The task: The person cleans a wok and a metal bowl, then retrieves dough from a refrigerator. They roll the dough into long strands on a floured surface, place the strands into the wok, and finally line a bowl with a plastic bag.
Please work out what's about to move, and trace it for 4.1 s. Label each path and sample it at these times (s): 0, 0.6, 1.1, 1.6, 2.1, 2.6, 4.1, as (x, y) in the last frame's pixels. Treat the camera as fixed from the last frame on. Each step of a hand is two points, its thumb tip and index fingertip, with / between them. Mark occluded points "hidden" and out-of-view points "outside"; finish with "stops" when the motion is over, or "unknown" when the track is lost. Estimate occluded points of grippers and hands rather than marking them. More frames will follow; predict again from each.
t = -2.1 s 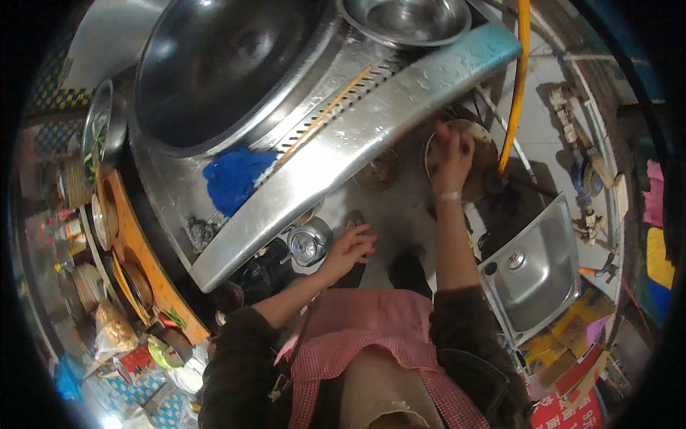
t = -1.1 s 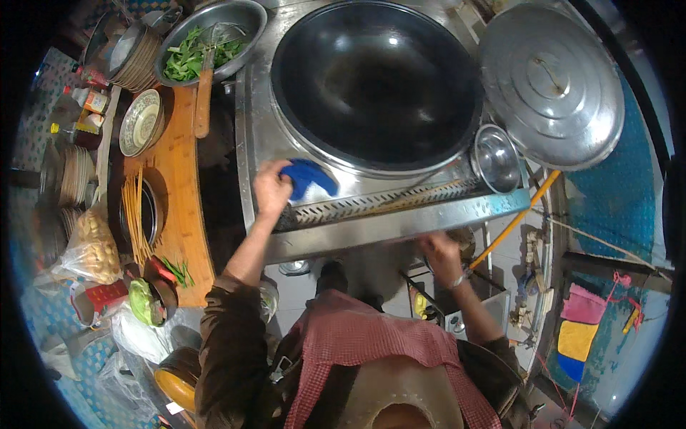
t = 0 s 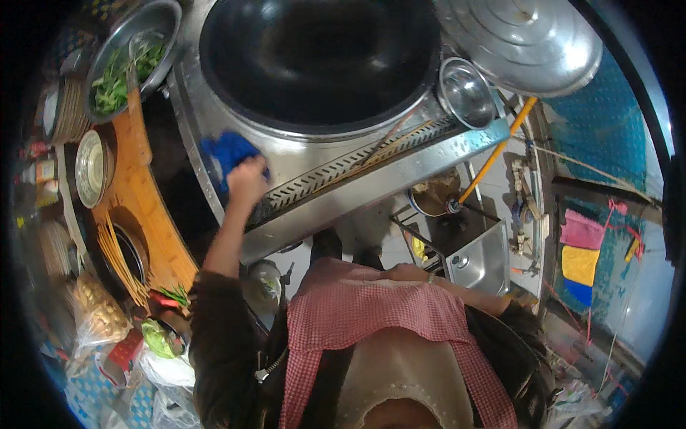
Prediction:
blue cloth: (232, 157) (339, 149) (411, 148) (438, 144) (393, 160) (236, 162) (285, 162)
small steel bowl: (467, 92) (467, 92) (467, 92) (467, 92) (467, 92) (468, 91) (470, 275)
left hand: (258, 178)/(258, 167) (367, 151)/(371, 140) (410, 167)/(419, 154) (338, 177)/(340, 162) (396, 173)/(389, 142) (231, 179)/(236, 172) (421, 288)/(420, 269)
right hand: (384, 287)/(378, 283) (371, 289)/(365, 286) (427, 157)/(418, 149) (439, 171)/(439, 151) (439, 151)/(428, 144) (457, 114)/(450, 115) (527, 258)/(532, 253)

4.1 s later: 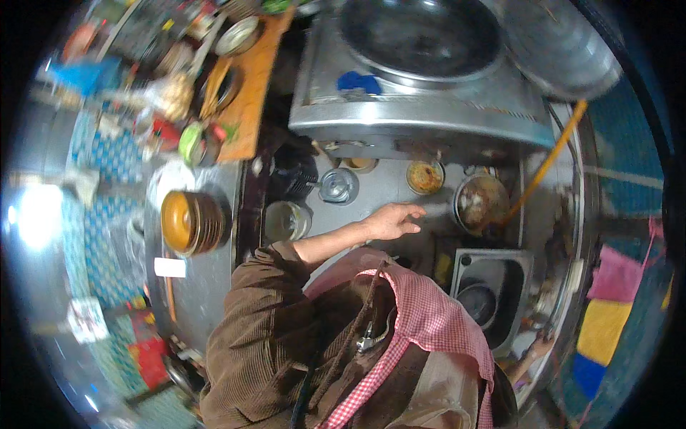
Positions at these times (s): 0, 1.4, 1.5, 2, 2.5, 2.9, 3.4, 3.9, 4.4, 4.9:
stack of yellow bowls: (189, 222) (196, 224) (203, 224) (317, 221) (378, 216) (395, 217) (420, 214) (430, 211) stops
left hand: (415, 230)/(423, 211) (196, 243)/(212, 235) (203, 247)/(220, 241) (294, 226)/(310, 226) (355, 212)/(364, 214) (373, 208)/(382, 210) (398, 206)/(406, 208) (387, 231)/(386, 240) (464, 284)/(468, 273) (458, 273)/(461, 269)
right hand: (542, 329)/(550, 328) (212, 187)/(209, 196) (221, 187)/(217, 196) (346, 190)/(336, 189) (400, 206)/(392, 203) (414, 209)/(409, 207) (436, 197)/(439, 198) (392, 251)/(395, 247) (456, 321)/(456, 326) (458, 318)/(461, 322)

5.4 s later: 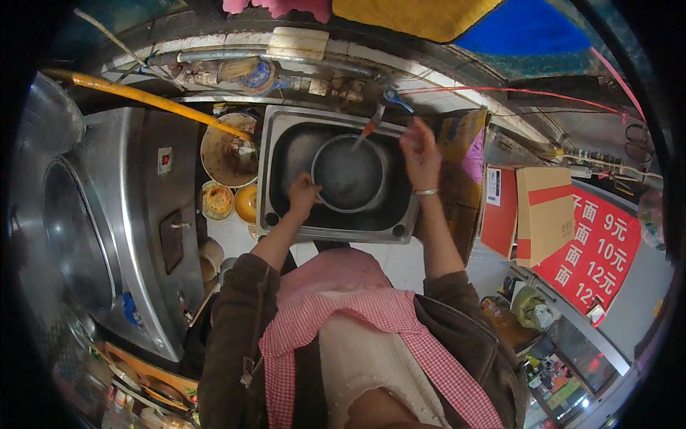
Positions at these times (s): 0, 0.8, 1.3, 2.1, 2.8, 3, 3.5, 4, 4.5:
small steel bowl: (348, 174) (350, 171) (277, 209) (88, 280) (80, 238) (237, 194) (339, 170) (289, 212) hidden
faucet lever handle: (398, 100) (394, 93) (390, 101) (390, 101) (393, 97) (385, 98) (377, 99) (330, 123) hidden
left hand: (320, 187)/(315, 183) (325, 184)/(320, 176) (264, 224)/(259, 221) (103, 293)/(102, 296) (113, 253)/(111, 261) (241, 204)/(229, 206) (331, 185)/(325, 176) (134, 296)/(125, 295) (132, 317)/(123, 316)
right hand: (400, 141)/(411, 125) (418, 105)/(424, 94) (396, 153)/(395, 143) (356, 158)/(351, 154) (406, 98)/(416, 83) (403, 101)/(408, 81) (430, 107)/(413, 89) (247, 218)/(236, 215) (127, 315)/(119, 305)

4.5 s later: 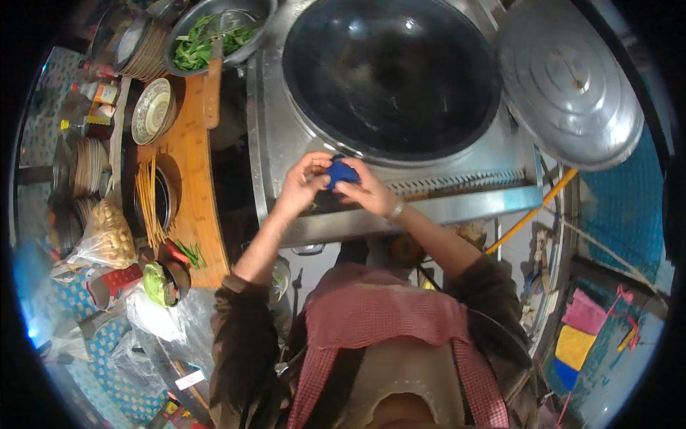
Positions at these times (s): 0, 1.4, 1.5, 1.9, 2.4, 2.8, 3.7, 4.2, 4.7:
blue cloth: (341, 174) (384, 186) (435, 182) (484, 131) (453, 171) (491, 177) (250, 92) (368, 189) (514, 159)
steel wool scourer: hidden (302, 207) (303, 206) (298, 210) (302, 206) (298, 206) (289, 223) (278, 206) hidden
left hand: (321, 180)/(316, 162) (292, 215)/(298, 195) (293, 215)/(299, 196) (291, 216)/(296, 195) (292, 214)/(298, 194) (288, 213)/(293, 194) (286, 238)/(278, 217) (268, 222)/(262, 201) (360, 202)/(359, 198)
right hand: (343, 186)/(343, 163) (407, 190)/(405, 185) (455, 177)/(453, 174) (487, 116)/(489, 119) (468, 164)/(471, 156) (504, 181)/(509, 171) (262, 104)/(252, 97) (380, 196)/(374, 179) (468, 258)/(475, 249)

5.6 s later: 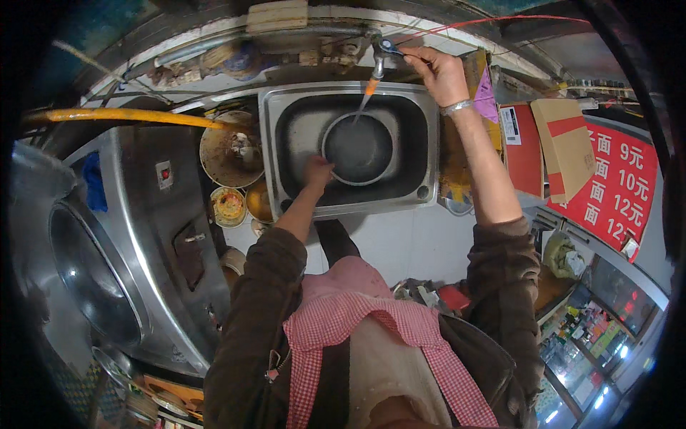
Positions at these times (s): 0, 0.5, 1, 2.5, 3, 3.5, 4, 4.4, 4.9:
small steel bowl: (358, 149) (359, 150) (358, 141) (106, 331) (71, 272) (355, 145) (366, 134) (355, 137) (365, 135)
faucet lever handle: (392, 48) (392, 47) (396, 48) (372, 53) (387, 51) (394, 43) (398, 48) stops
left hand: (336, 166)/(328, 162) (330, 165)/(327, 155) (331, 163)/(328, 153) (129, 342)/(128, 345) (107, 291)/(100, 294) (336, 160)/(330, 157) (343, 156)/(336, 147) (330, 174)/(323, 160) (337, 162)/(329, 153)
right hand: (408, 58)/(404, 48) (410, 53)/(406, 45) (409, 62)/(409, 46) (319, 146)/(314, 136) (404, 59)/(413, 39) (411, 50)/(410, 39) (427, 60)/(412, 45) (421, 49)/(419, 39) (417, 56)/(416, 42)

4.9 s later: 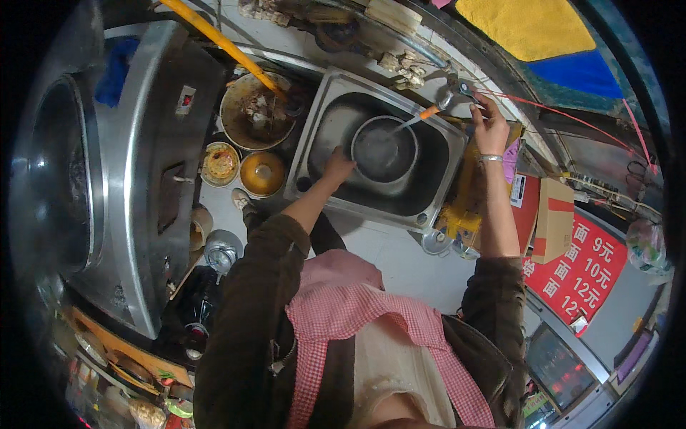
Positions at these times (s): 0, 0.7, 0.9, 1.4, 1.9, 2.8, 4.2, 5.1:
small steel bowl: (385, 149) (395, 152) (395, 151) (392, 146) (391, 151) (393, 150) (52, 230) (88, 273)
left hand: (349, 163)/(344, 152) (367, 168)/(362, 164) (367, 168)/(362, 164) (366, 165)/(362, 158) (367, 161)/(364, 155) (368, 164)/(360, 161) (71, 253)/(68, 255) (109, 304)/(108, 309)

